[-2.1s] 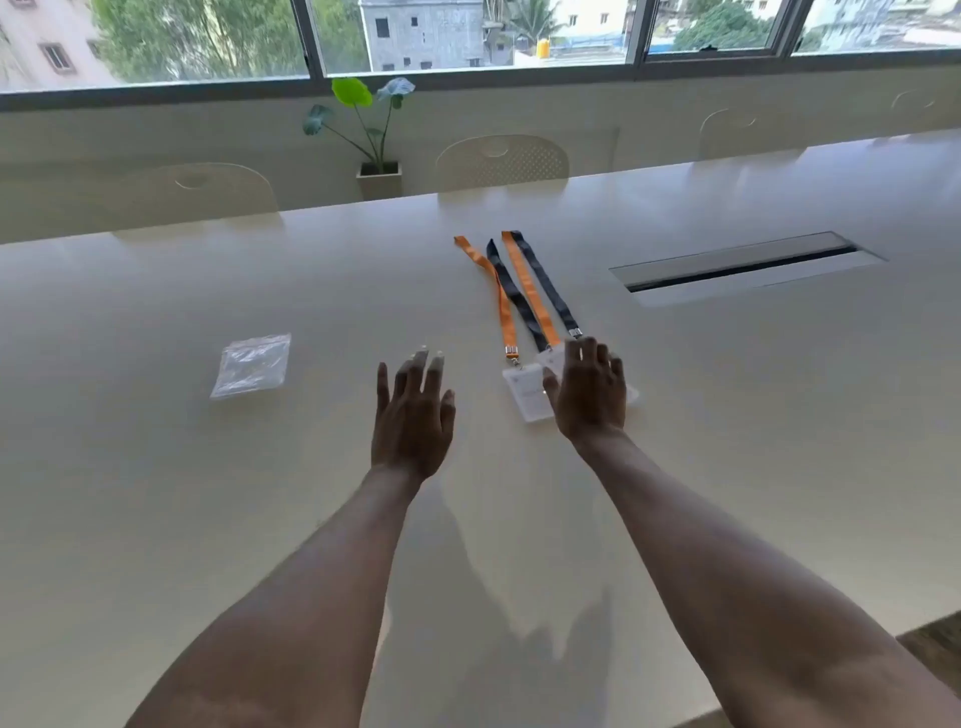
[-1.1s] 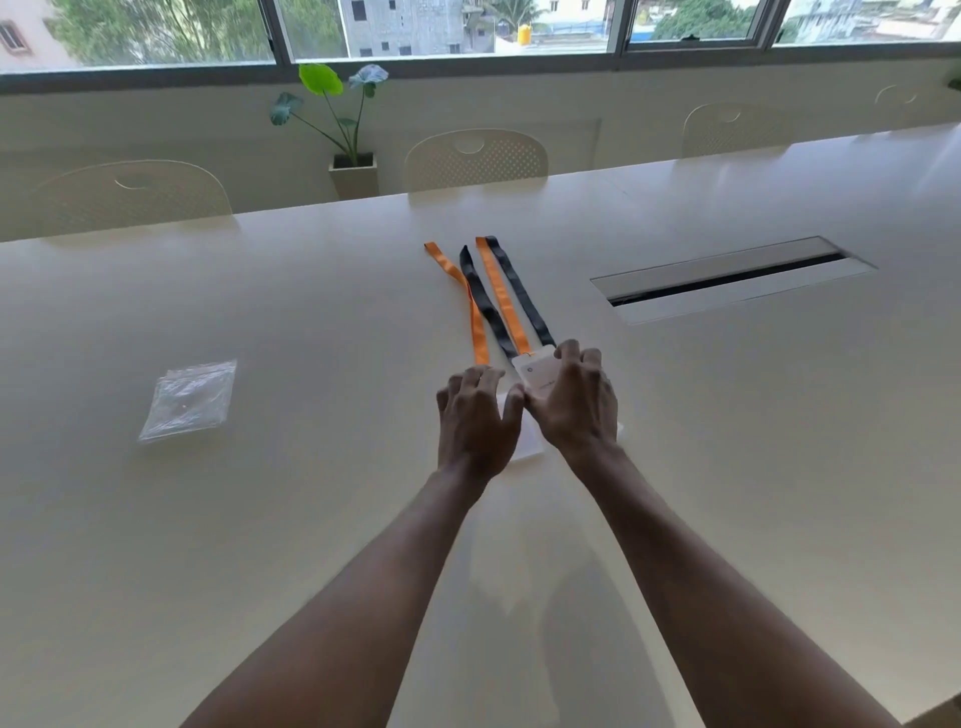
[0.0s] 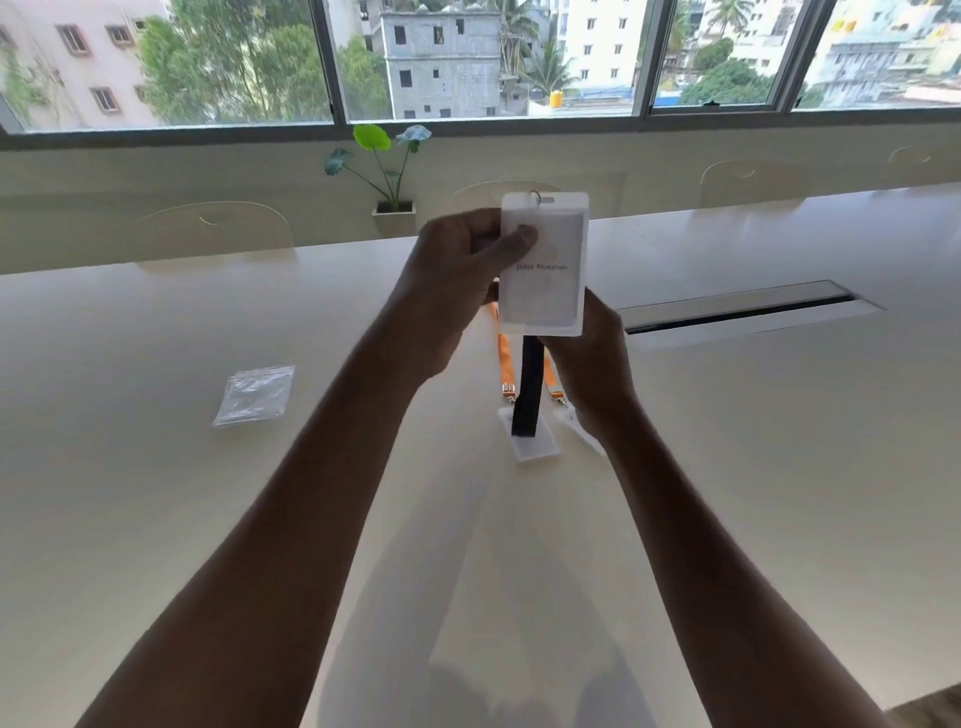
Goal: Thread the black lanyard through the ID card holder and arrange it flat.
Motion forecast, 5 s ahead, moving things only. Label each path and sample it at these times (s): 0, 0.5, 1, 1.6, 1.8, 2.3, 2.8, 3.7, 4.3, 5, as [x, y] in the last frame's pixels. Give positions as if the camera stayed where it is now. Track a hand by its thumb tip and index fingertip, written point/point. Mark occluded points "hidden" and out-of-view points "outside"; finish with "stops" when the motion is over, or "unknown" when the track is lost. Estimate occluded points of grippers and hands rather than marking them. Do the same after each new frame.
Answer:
ID card holder with black lanyard: [542, 267] [382, 337] [299, 449] [263, 504] [277, 512] [305, 512] [326, 536] [316, 524] [317, 501] [304, 496]
left hand: [516, 236]/[524, 227] [358, 308]/[360, 307] [263, 426]/[264, 435] [232, 482]/[236, 485] [242, 486]/[253, 488] [259, 488]/[270, 485] [274, 512]/[289, 511] [258, 512]/[253, 496] [249, 487]/[263, 479] [263, 481]/[258, 481]
right hand: [528, 317]/[530, 297] [400, 406]/[378, 414] [296, 530]/[275, 553] [251, 604]/[209, 586] [251, 575]/[225, 558] [291, 415]/[280, 400] [307, 393]/[290, 401] [296, 490]/[295, 463] [286, 554]/[264, 569] [259, 586]/[245, 589]

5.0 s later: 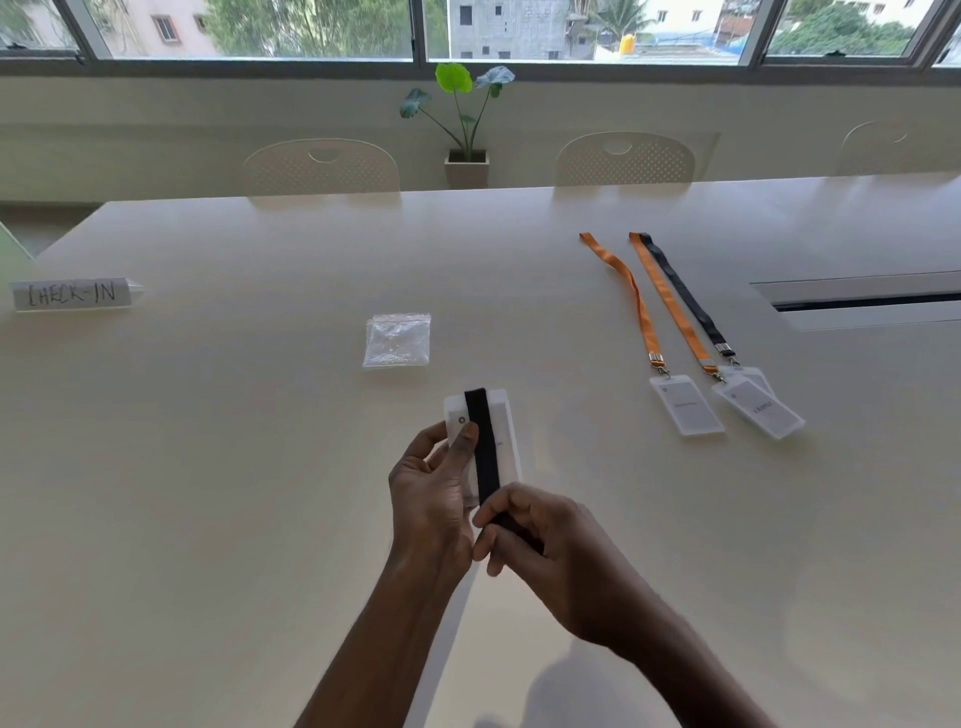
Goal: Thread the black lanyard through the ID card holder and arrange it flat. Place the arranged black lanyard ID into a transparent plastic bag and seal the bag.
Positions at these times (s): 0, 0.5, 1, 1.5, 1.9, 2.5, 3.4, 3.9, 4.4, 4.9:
ID card holder with black lanyard: [483, 447] [486, 456] [496, 478] [505, 478] [503, 454] [513, 457] stops
left hand: [471, 429]/[465, 429] [476, 439]/[469, 446] [488, 456]/[487, 466] [496, 456]/[502, 454] [494, 450]/[472, 438] [468, 475]/[475, 455] [406, 387]/[402, 364] [407, 365]/[407, 354] [407, 361]/[406, 354] [398, 321]/[400, 321]
right hand: [496, 534]/[488, 536] [502, 557]/[488, 564] [509, 480]/[505, 481] [510, 447]/[515, 443] [515, 438]/[510, 419] [531, 504]/[526, 506] [423, 379]/[427, 369] [416, 320]/[435, 320] [416, 320]/[426, 320] [413, 311]/[419, 314]

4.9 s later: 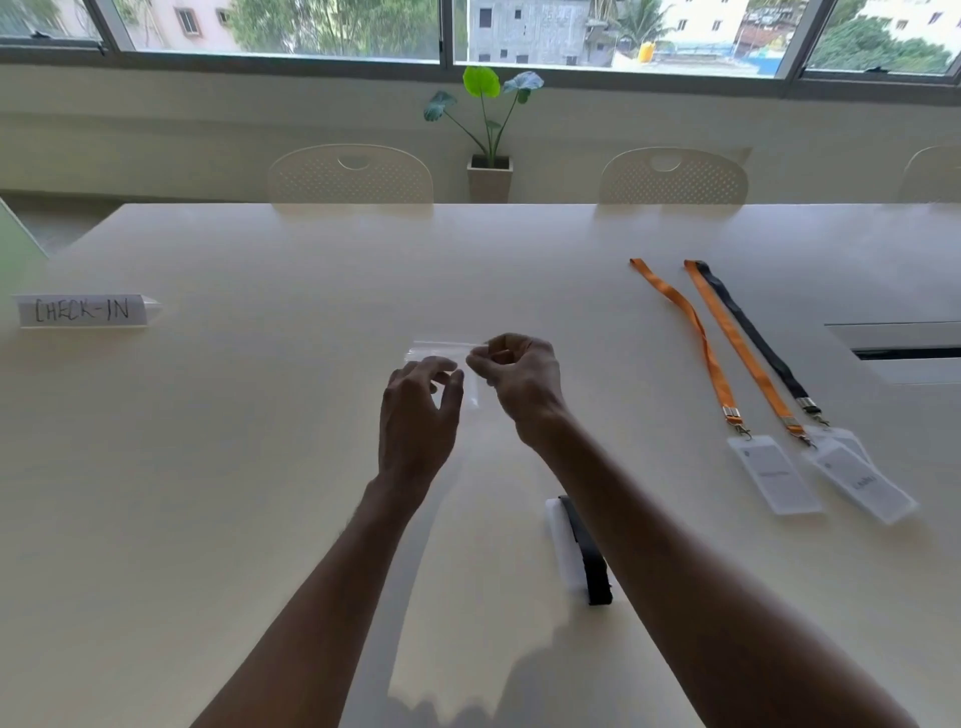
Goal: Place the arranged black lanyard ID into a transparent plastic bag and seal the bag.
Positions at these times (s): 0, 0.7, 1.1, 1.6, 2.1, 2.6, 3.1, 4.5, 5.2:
transparent plastic zip bag: [449, 369] [572, 544] [627, 611] [649, 663] [663, 633] [670, 653] [679, 662] [681, 608] [549, 553]
left hand: [453, 371]/[453, 368] [547, 535]/[561, 546] [602, 604]/[593, 591] [637, 647]/[612, 637] [648, 634]/[639, 624] [637, 608]/[640, 614] [620, 609]/[621, 627] [609, 591]/[598, 578] [491, 536]/[510, 510]
right hand: [469, 358]/[477, 362] [591, 579]/[597, 575] [628, 649]/[635, 609] [616, 672]/[627, 646] [647, 628]/[647, 642] [637, 615]/[656, 658] [646, 607]/[655, 594] [633, 593]/[654, 570] [629, 559]/[657, 541]

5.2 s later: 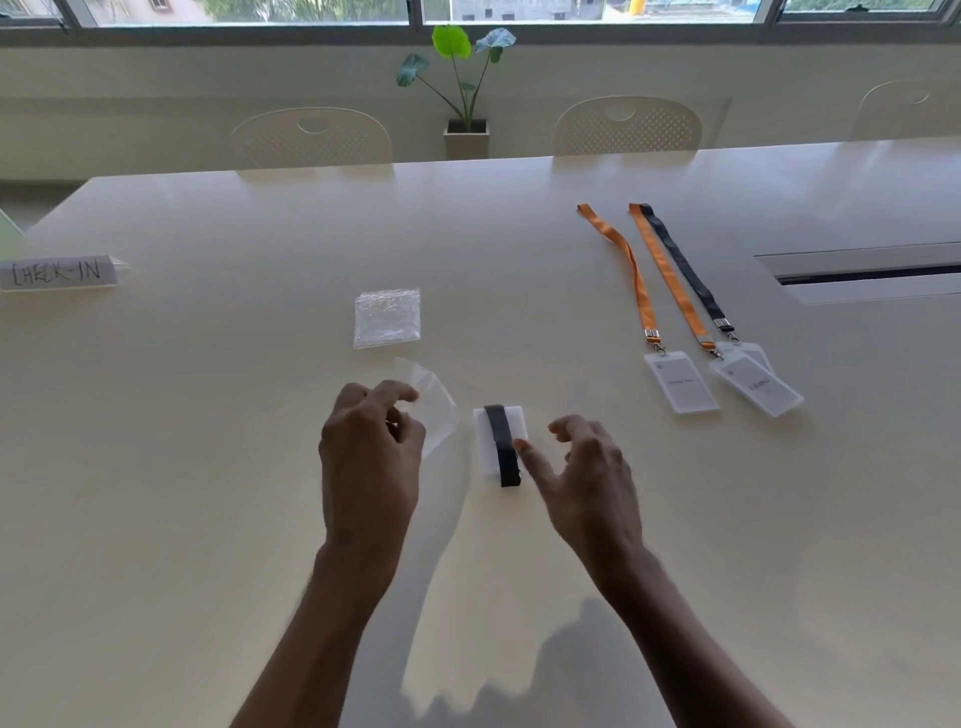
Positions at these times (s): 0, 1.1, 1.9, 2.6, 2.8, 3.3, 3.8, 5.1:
ID card holder with black lanyard: [502, 444] [512, 412] [514, 396] [519, 385] [507, 379] [510, 395] [480, 406] [492, 414]
transparent plastic zip bag: [422, 408] [435, 416] [416, 389] [388, 399] [388, 399] [388, 399] [401, 383] [461, 385]
left hand: [399, 418]/[414, 397] [421, 418]/[429, 409] [429, 399]/[425, 381] [498, 402]/[497, 413] [519, 407]/[518, 411] [452, 403]/[450, 387] [416, 407]/[419, 419] [480, 410]/[483, 411]
right hand: [522, 438]/[553, 428] [548, 473]/[531, 423] [547, 425]/[532, 406] [545, 400]/[539, 375] [534, 396]/[525, 379] [529, 404]/[532, 397] [503, 411]/[508, 403] [492, 403]/[516, 409]

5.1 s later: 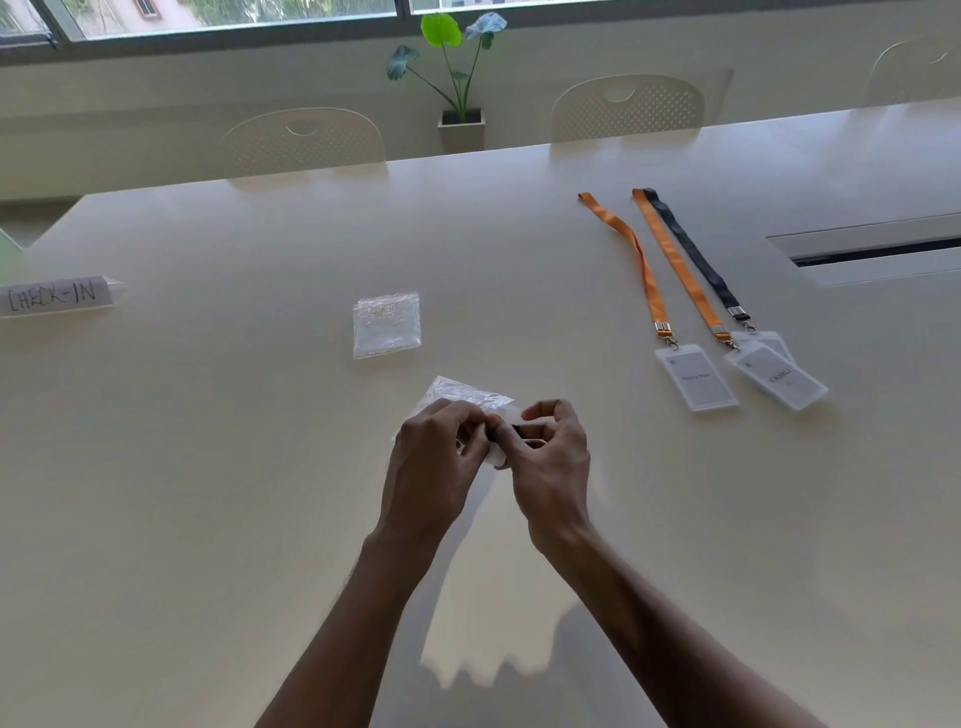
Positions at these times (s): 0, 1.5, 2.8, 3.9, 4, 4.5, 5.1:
ID card holder with black lanyard: [495, 435] [479, 419] [490, 488] [391, 464] [378, 466] [319, 465] [286, 442]
transparent plastic zip bag: [459, 408] [473, 422] [486, 492] [375, 465] [362, 466] [304, 465] [282, 442]
left hand: [485, 423]/[488, 423] [465, 435]/[469, 405] [445, 445]/[445, 434] [352, 430]/[355, 432] [335, 434]/[336, 436] [275, 433]/[263, 413] [290, 444]/[291, 413]
right hand: [497, 415]/[523, 420] [490, 436]/[494, 414] [510, 437]/[512, 444] [413, 419]/[413, 423] [396, 421]/[399, 427] [336, 417]/[338, 425] [340, 382]/[352, 389]

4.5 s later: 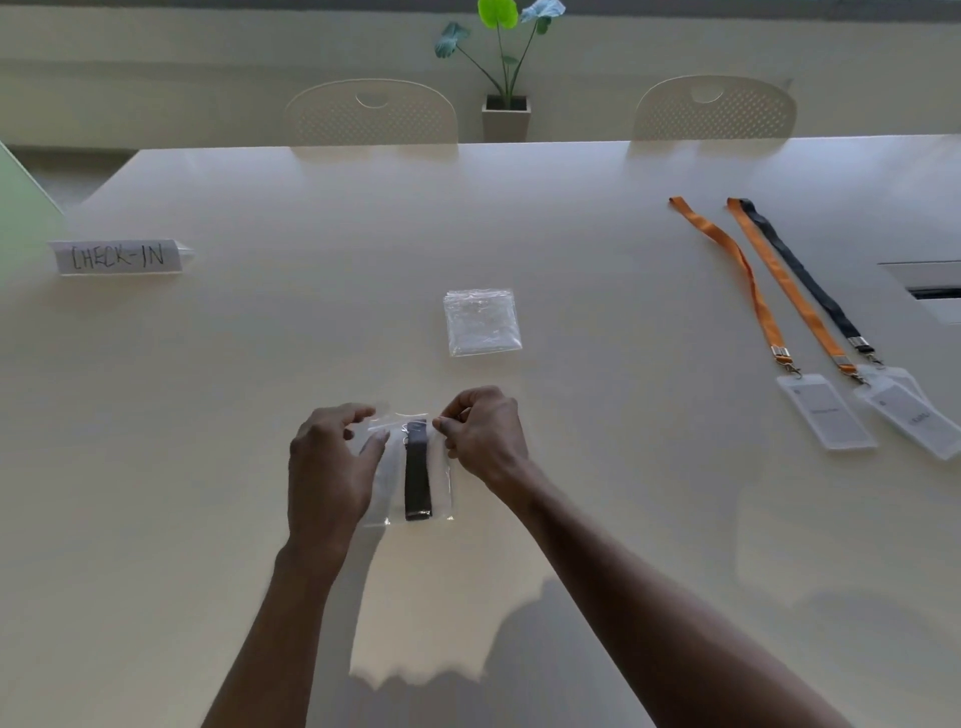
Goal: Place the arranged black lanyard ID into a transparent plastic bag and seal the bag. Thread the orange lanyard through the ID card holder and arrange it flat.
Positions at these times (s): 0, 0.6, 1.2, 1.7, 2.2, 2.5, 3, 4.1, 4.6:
ID card holder with black lanyard: [419, 470] [385, 442] stops
transparent plastic zip bag: [405, 470] [381, 442] [366, 442] stops
ID card holder with orange lanyard: [826, 411] [826, 411] [826, 411] [826, 411] [783, 418] [784, 413] [768, 392] [736, 376] [702, 382]
left hand: [383, 434]/[369, 411] [395, 447]/[396, 412] [490, 346]/[477, 311] [645, 367]/[633, 325] [770, 388]/[754, 355] [789, 380]/[751, 353] [780, 385]/[769, 372] [690, 369]/[675, 347] [660, 376]/[645, 354]
right hand: [439, 420]/[443, 430] [445, 382]/[455, 390] [524, 314]/[536, 309] [748, 337]/[780, 325] [785, 358]/[800, 353] [796, 352]/[792, 363] [795, 328]/[796, 324] [690, 428]/[664, 446] [686, 468]/[650, 492]

